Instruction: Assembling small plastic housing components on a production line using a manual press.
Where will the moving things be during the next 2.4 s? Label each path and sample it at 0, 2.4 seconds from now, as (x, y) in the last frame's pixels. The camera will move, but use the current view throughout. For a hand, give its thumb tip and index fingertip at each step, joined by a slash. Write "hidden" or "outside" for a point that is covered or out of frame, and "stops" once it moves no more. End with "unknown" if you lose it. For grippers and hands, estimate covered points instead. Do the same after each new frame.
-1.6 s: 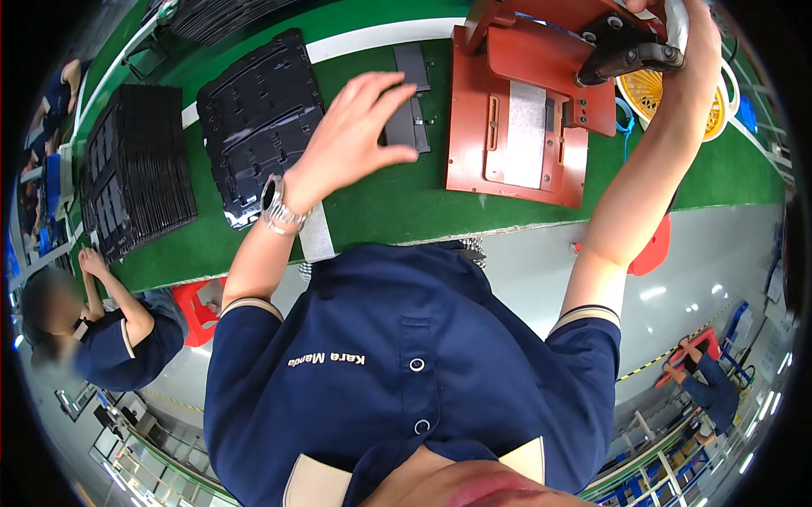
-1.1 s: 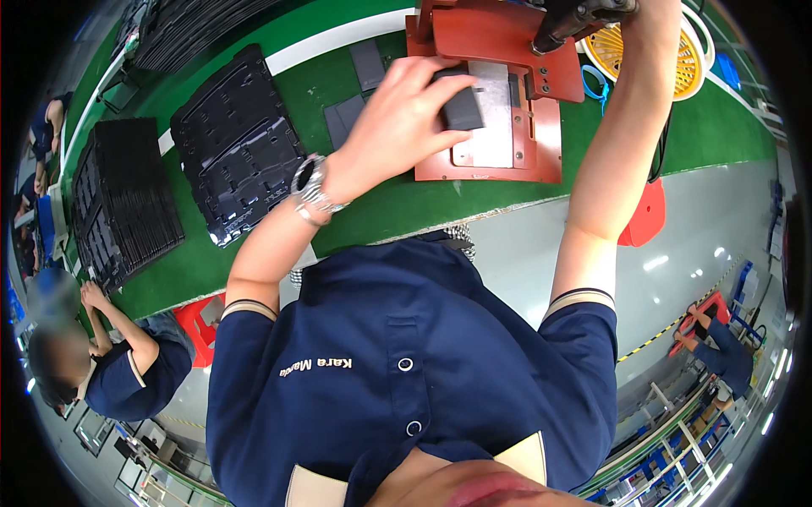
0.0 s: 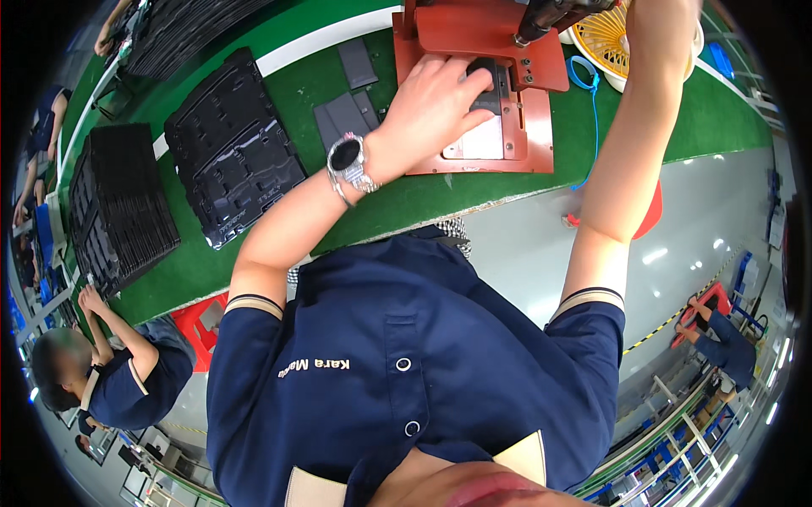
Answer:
flat dark rectangular component: (483, 86) (362, 57)

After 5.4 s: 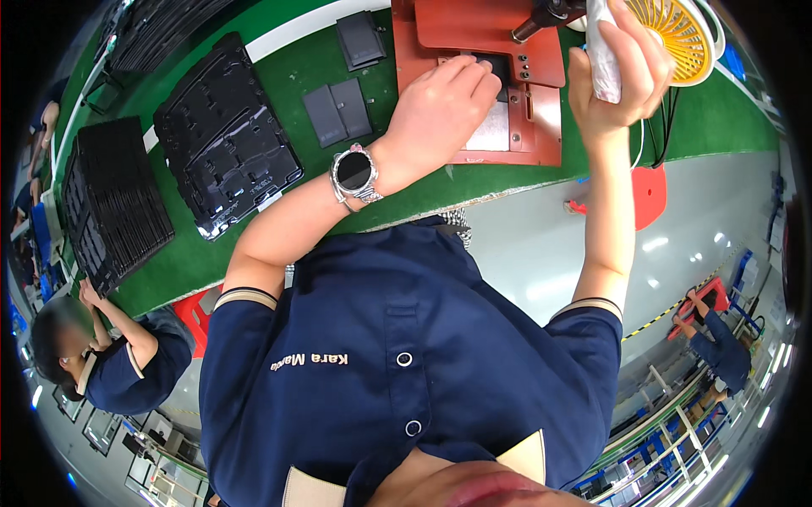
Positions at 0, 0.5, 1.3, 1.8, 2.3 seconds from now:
white-wrapped press lever: (604, 53) outside outside hidden hidden
flat dark rectangular component: (490, 79) (485, 72) (364, 37) stops
flat dark rectangular component: (325, 115) (325, 115) (320, 119) (479, 78) (488, 74)
left hand: (484, 101)/(488, 82) (482, 99)/(476, 69) (333, 148)/(329, 91) (473, 105)/(484, 57) (483, 101)/(491, 77)

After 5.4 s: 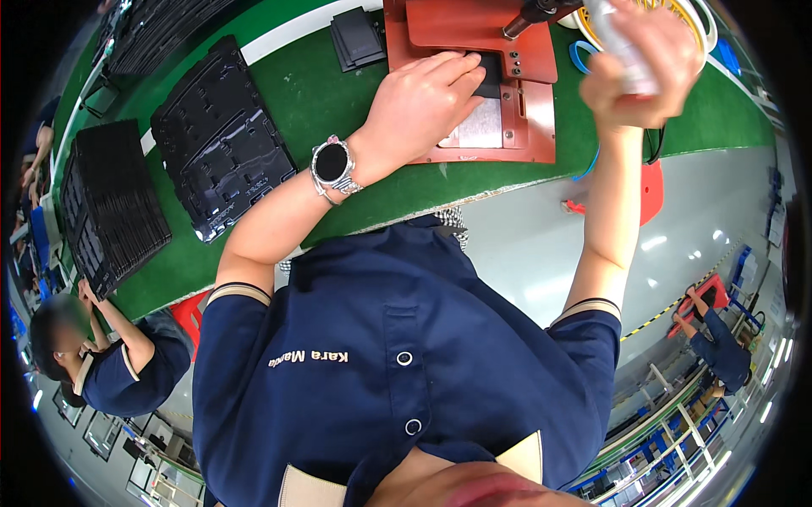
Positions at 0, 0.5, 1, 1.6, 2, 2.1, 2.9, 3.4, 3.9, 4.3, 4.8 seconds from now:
white-wrapped press lever: (622, 51) outside hidden hidden hidden hidden hidden hidden hidden hidden hidden
flat dark rectangular component: (483, 75) (424, 74) (366, 40) (335, 71) (309, 100) (315, 115) (300, 118) (246, 157) (215, 182) (213, 187) (221, 187)
left hand: (478, 102)/(484, 76) (429, 88)/(426, 42) (367, 59)/(376, 11) (364, 53)/(360, 8) (302, 84)/(330, 66) (297, 111)/(310, 80) (320, 135)/(304, 112) (271, 146)/(268, 131) (250, 166)/(251, 145) (252, 172)/(248, 154) (258, 172)/(251, 159)

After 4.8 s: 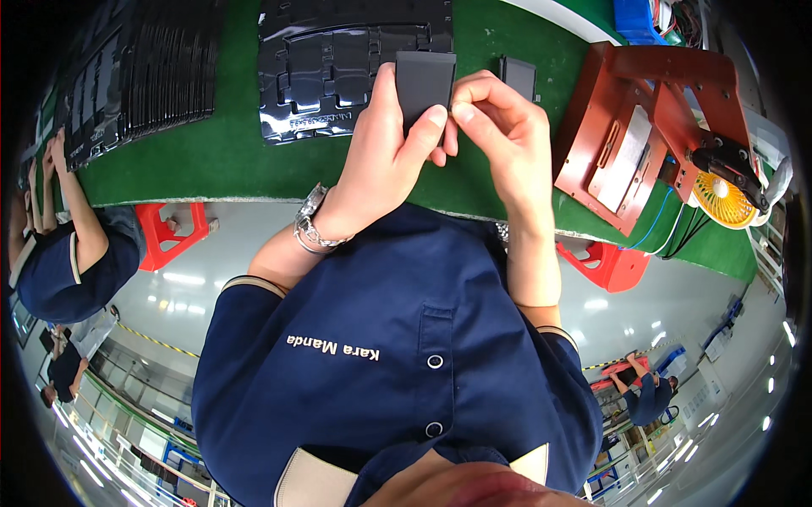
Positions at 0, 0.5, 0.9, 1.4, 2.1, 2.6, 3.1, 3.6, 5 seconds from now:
flat dark rectangular component: hidden hidden hidden hidden hidden hidden (514, 95) (519, 89) (426, 91)
flat dark rectangular component: (519, 77) (519, 77) (517, 89) (518, 90) (414, 89) (418, 92) (378, 51) outside outside
flat dark rectangular component: (424, 99) (429, 110) (368, 49) outside outside stops
left hand: (439, 106)/(425, 83) (436, 113)/(430, 91) (361, 66)/(380, 46) outside (432, 95)/(438, 67) (433, 109)/(435, 72) (375, 53)/(375, 28) outside (443, 99)/(437, 75)
right hand: (454, 107)/(450, 115) (448, 98)/(454, 106) (494, 111)/(507, 61) (502, 127)/(533, 61) (456, 94)/(449, 96) (447, 103)/(442, 108) (507, 119)/(519, 60) (500, 114)/(533, 55) (457, 95)/(449, 104)

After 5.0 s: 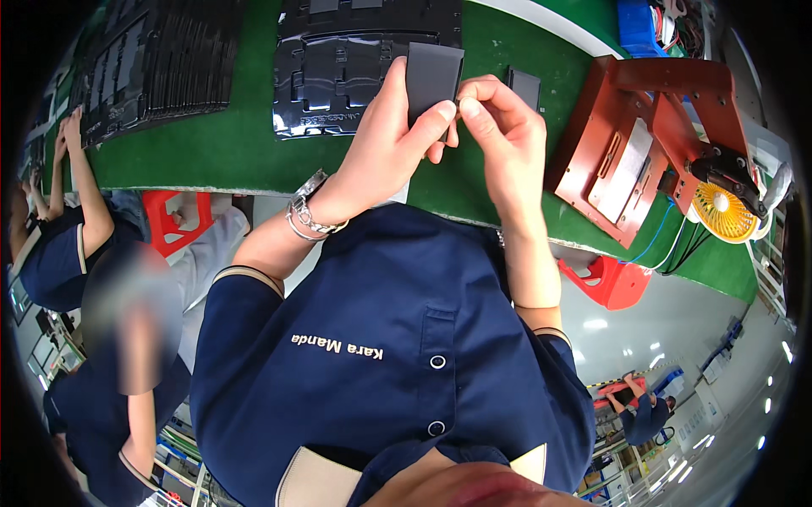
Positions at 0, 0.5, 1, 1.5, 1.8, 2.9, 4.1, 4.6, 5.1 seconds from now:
flat dark rectangular component: hidden hidden hidden hidden hidden hidden (519, 101) (424, 99) (418, 92)
flat dark rectangular component: hidden (520, 102) (530, 106) (463, 68) (462, 77) (466, 99) (304, 67) (310, 64) (310, 64)
flat dark rectangular component: (433, 93) (416, 60) outside outside outside outside outside outside hidden
left hand: (449, 103)/(444, 81) (410, 58)/(421, 55) outside (454, 68)/(466, 66) (459, 84)/(466, 72) (459, 95)/(473, 87) (313, 84)/(300, 54) (400, 102)/(407, 91) (432, 104)/(438, 90)
right hand: (463, 100)/(455, 109) (507, 111)/(520, 73) (511, 129)/(534, 75) (480, 105)/(500, 60) (485, 88)/(474, 94) (482, 90)/(470, 97) (514, 126)/(529, 71) (419, 149)/(435, 60) (452, 101)/(445, 105)

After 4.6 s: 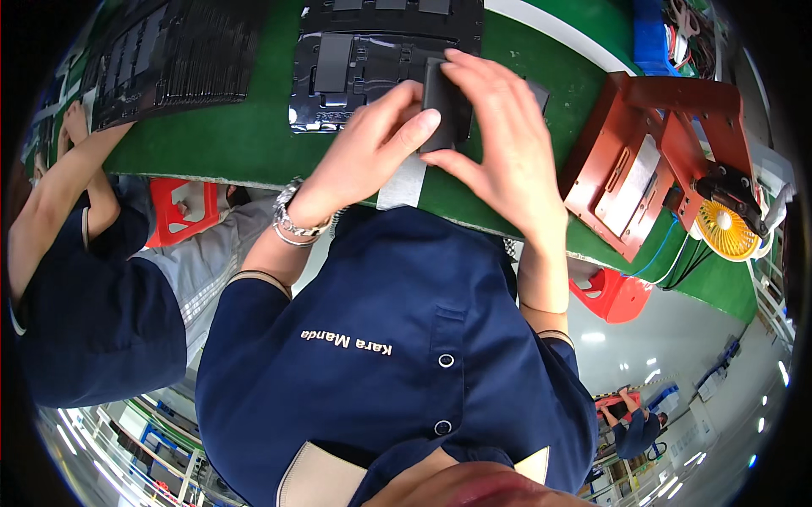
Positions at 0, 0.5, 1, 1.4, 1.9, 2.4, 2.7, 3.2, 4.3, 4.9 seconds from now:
flat dark rectangular component: hidden hidden hidden hidden hidden (529, 117) (441, 104) (443, 106) (455, 123) (432, 68)
flat dark rectangular component: (445, 105) (438, 98) (441, 101) (436, 103) (427, 98) (380, 56) stops
left hand: (420, 106)/(426, 96) (450, 111)/(457, 98) (456, 115)/(454, 97) (446, 106)/(453, 105) (417, 96)/(430, 82) (376, 77)/(362, 60) (453, 108)/(457, 96) (459, 116)/(463, 93) (459, 125)/(477, 111) (340, 76)/(345, 39)
right hand: (435, 154)/(457, 68) (470, 109)/(463, 112) (464, 114)/(462, 117) (468, 111)/(459, 117) (489, 107)/(494, 94) (512, 133)/(536, 83) (445, 147)/(461, 82) (477, 112)/(468, 120) (475, 111)/(465, 113) (437, 51)/(432, 29)

